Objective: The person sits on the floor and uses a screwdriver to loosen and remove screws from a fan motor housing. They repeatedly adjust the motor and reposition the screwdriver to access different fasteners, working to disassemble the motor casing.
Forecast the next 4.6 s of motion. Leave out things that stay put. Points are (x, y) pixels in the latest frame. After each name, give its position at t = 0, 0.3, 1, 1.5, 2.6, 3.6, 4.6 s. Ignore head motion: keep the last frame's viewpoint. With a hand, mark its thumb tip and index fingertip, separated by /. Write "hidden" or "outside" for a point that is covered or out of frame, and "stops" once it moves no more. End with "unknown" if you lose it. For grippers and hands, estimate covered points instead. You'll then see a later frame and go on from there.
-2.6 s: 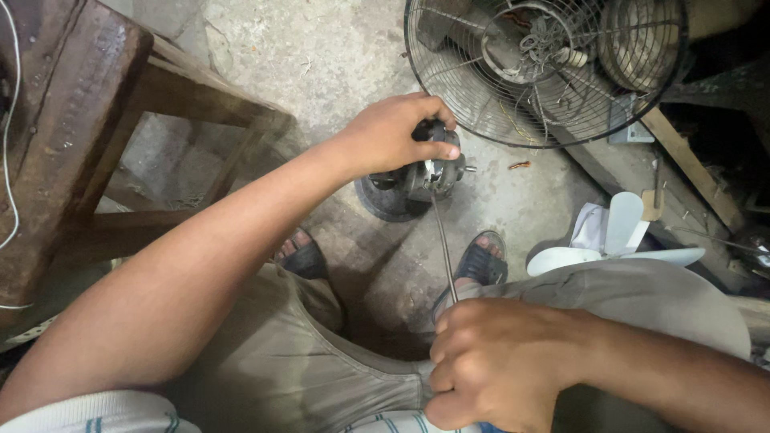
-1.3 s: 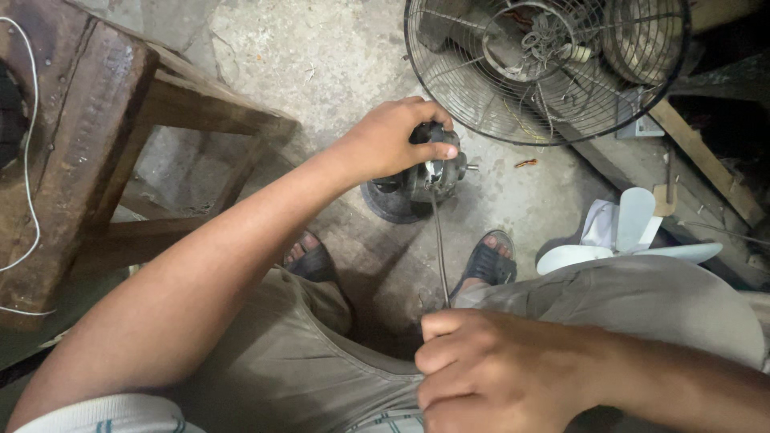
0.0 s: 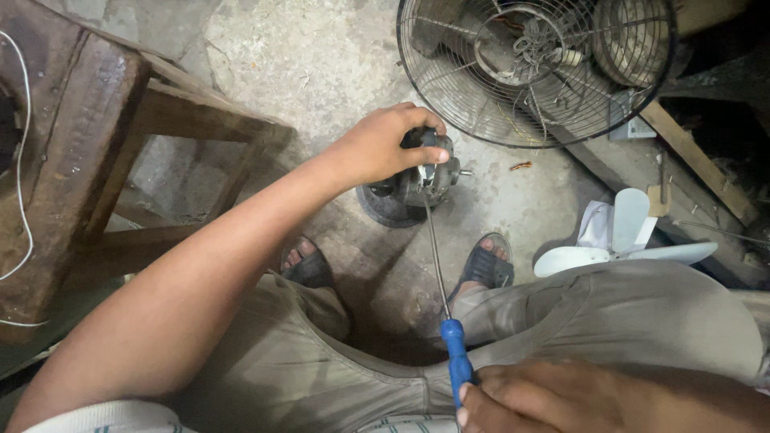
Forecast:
blue-handled screwdriver: (449, 318) (448, 311) (450, 302) (443, 295) (465, 293) (441, 299) (455, 290)
gray fan motor on round base: (411, 182) (422, 165) (422, 165) (422, 165) (422, 165) (432, 173) (432, 174)
small chrome handle: (426, 173) (426, 173) (426, 173) (426, 173) (426, 173) (419, 140) (417, 139)
left hand: (445, 160)/(441, 131) (439, 235)/(466, 242) (414, 258)/(444, 256) (401, 250)/(444, 247) (426, 250)/(446, 245) (417, 194)/(423, 180) (411, 189)/(419, 187)
right hand: outside/(475, 406) (475, 404)/(476, 396) (459, 389)/(438, 392) (467, 383)/(448, 385) (452, 377)/(437, 358) (435, 387)/(417, 392) (447, 394)/(422, 382)

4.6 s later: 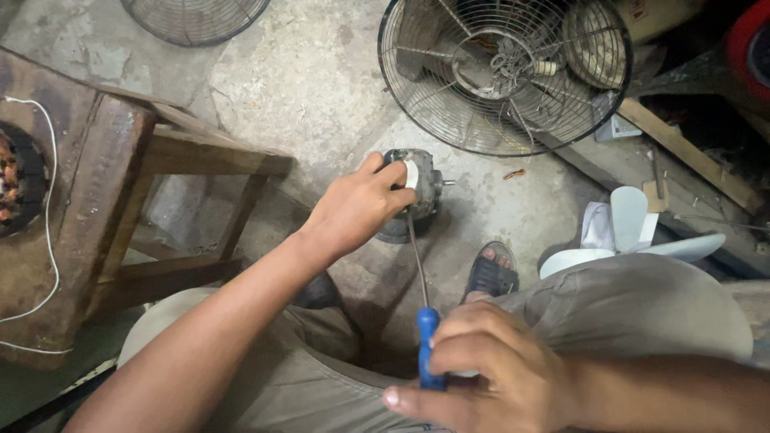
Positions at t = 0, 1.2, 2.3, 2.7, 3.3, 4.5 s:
blue-handled screwdriver: (427, 306) (416, 308) (451, 257) (433, 308) (432, 300) (520, 223)
left hand: (394, 208)/(401, 206) (399, 209)/(404, 181) (402, 213)/(405, 188) stops
right hand: (424, 408)/(395, 398) (410, 389)/(399, 391) (467, 303)/(480, 279) (439, 362)/(437, 355) (436, 380)/(426, 390) (487, 231)/(482, 218)

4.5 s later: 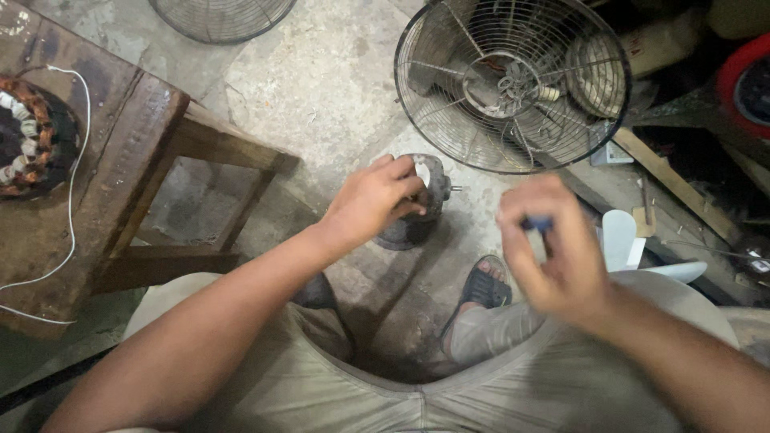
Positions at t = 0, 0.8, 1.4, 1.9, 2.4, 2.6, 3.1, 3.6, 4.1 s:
blue-handled screwdriver: (537, 223) (477, 183) (499, 158) (487, 174) (483, 189) (483, 194) (467, 202) (470, 192) (468, 199)
small chrome handle: hidden (397, 154) (401, 145) (357, 146) (347, 178) (344, 189) (336, 190) stops
small screw: hidden (423, 175) (445, 162) (442, 182) (443, 202) (446, 205) (438, 209) (430, 204) (429, 207)
left hand: (419, 210)/(418, 194) (430, 184)/(426, 186) (417, 153)/(407, 168) (357, 155)/(358, 154) (334, 179)/(335, 178) (334, 209)/(331, 203) (339, 160)/(337, 158) (414, 222)/(400, 200) (413, 232)/(427, 160)
right hand: (504, 230)/(502, 216) (433, 188)/(429, 172) (451, 171)/(454, 162) (448, 189)/(449, 180) (453, 209)/(451, 197) (455, 213)/(452, 201) (444, 216)/(444, 203) (435, 211)/(438, 200) (438, 216)/(435, 205)

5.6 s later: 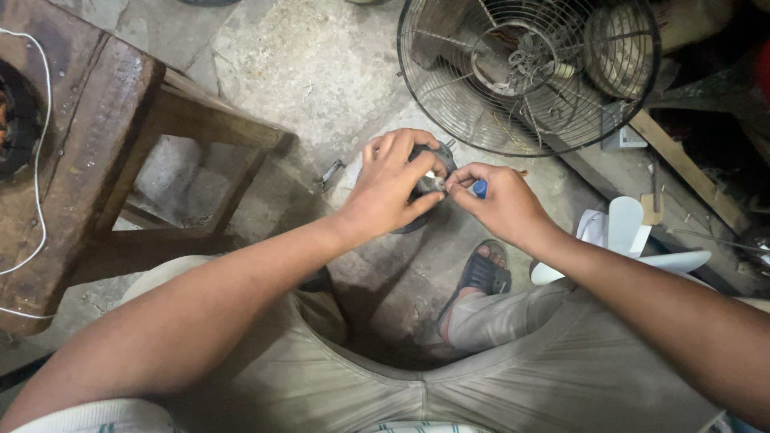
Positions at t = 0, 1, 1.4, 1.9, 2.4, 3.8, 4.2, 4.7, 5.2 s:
blue-handled screwdriver: (481, 188) (482, 191) (468, 206) (486, 189) (482, 184) (544, 179) (550, 187) (549, 183) (549, 180)
gray fan motor on round base: (421, 183) (418, 182) (421, 180) (419, 183) (424, 182) (431, 197) (420, 207) stops
left hand: (437, 201)/(437, 173) (440, 195)/(436, 183) (433, 205)/(436, 156) (436, 205)/(440, 163) (438, 198)/(442, 161) (439, 195)/(441, 158) (441, 202)/(443, 164) (451, 197)/(453, 157) (454, 195)/(456, 155)
right hand: (451, 191)/(450, 186) (453, 193)/(456, 184) (447, 200)/(450, 188) (455, 195)/(453, 183) (450, 188)/(448, 183) (453, 190)/(457, 185) (450, 185)/(459, 179) (461, 182)/(473, 175) (465, 180)/(469, 167)

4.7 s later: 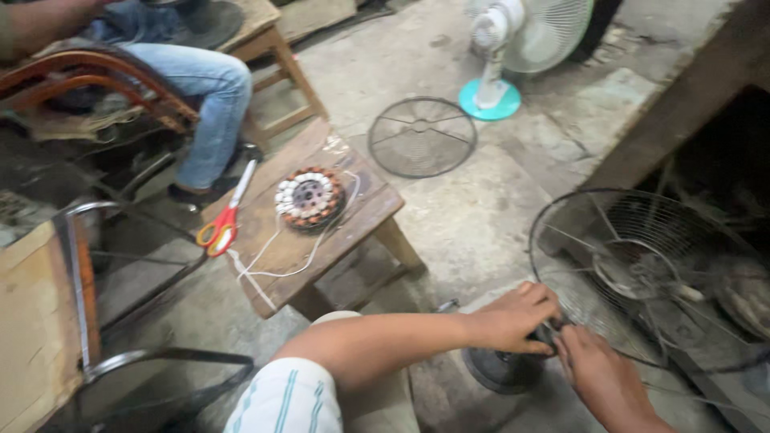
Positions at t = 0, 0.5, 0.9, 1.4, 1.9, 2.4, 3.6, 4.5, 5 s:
blue-handled screwdriver: (649, 381) (649, 378) (651, 387) (654, 400) (628, 349) (745, 372) (676, 432) (674, 420) (671, 425)
gray fan motor on round base: (520, 349) (520, 350) (522, 348) (535, 348) (544, 343) (546, 340) (544, 337) (538, 331) (537, 330)
right hand: (559, 348)/(571, 346) (562, 349)/(568, 339) (558, 340)/(572, 344) (550, 343)/(566, 343) (599, 331)/(624, 354) (769, 347)/(766, 361) outside outside/(697, 430) outside

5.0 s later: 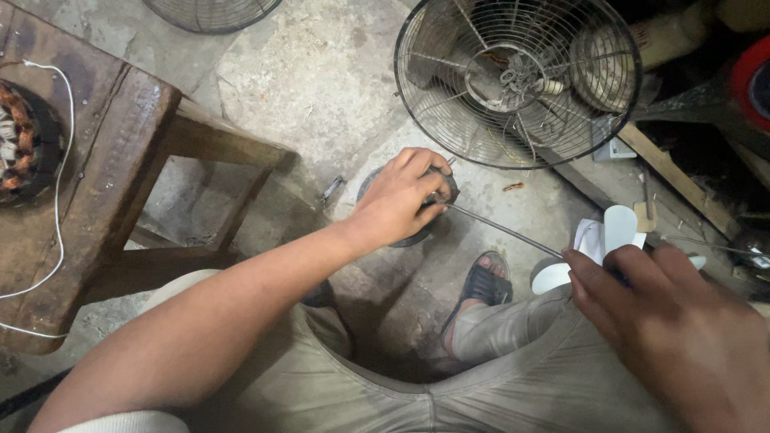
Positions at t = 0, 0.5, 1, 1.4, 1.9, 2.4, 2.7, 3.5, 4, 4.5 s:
blue-handled screwdriver: (556, 254) (551, 263) (550, 259) (556, 212) (536, 205) (534, 231) (545, 229) (554, 256) (553, 261) (559, 260)
left hand: (442, 212)/(443, 196) (440, 211)/(442, 197) (440, 211)/(440, 197) (441, 213)/(442, 198) (443, 217)/(441, 197) (441, 215)/(439, 203) (439, 213)/(440, 205) (438, 213)/(448, 202) (442, 226)/(449, 191) (437, 222)/(448, 180)
right hand: (586, 296)/(576, 258) (578, 300)/(570, 270) (577, 298)/(571, 268) (578, 240)/(578, 220) (596, 212)/(596, 203) (603, 258)/(620, 268) (568, 258)/(600, 257) (585, 297)/(581, 261) (589, 302)/(597, 269) (591, 305)/(612, 280)

